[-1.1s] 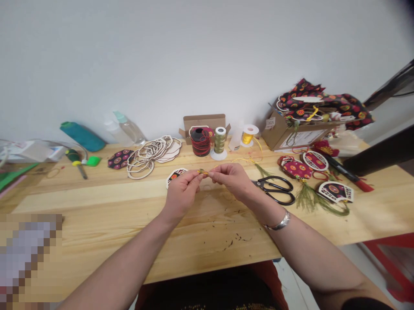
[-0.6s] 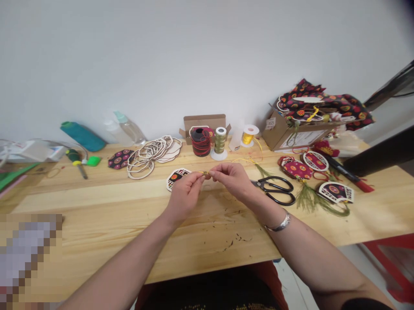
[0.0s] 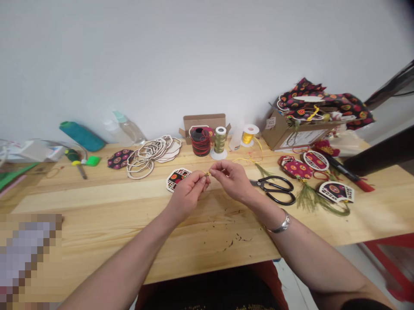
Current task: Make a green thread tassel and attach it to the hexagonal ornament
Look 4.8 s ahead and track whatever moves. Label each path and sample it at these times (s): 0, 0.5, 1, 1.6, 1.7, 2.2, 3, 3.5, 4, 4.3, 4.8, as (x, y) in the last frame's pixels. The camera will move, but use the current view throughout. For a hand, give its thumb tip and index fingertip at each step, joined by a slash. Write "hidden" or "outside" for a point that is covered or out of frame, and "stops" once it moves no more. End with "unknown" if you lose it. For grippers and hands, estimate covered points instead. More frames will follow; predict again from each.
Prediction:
green thread tassel with yellow tie: (208, 176) (210, 179) (211, 181) (210, 176) (210, 175) (211, 177) (219, 173) (210, 185) (208, 181) (209, 181) (206, 178)
left hand: (206, 178)/(207, 187) (208, 183)/(211, 190) (209, 184)/(213, 192) (210, 178)/(209, 185) (210, 178)/(209, 184) (211, 180)/(211, 186) (199, 177)/(203, 171) (193, 167)/(207, 164) (209, 174)/(210, 190) (211, 176)/(211, 186) (209, 180)/(211, 184)
right hand: (211, 171)/(210, 175) (209, 176)/(211, 178) (209, 177)/(211, 181) (213, 169)/(214, 173) (214, 169)/(215, 173) (212, 169)/(217, 171) (221, 160)/(227, 163) (213, 175)/(215, 181) stops

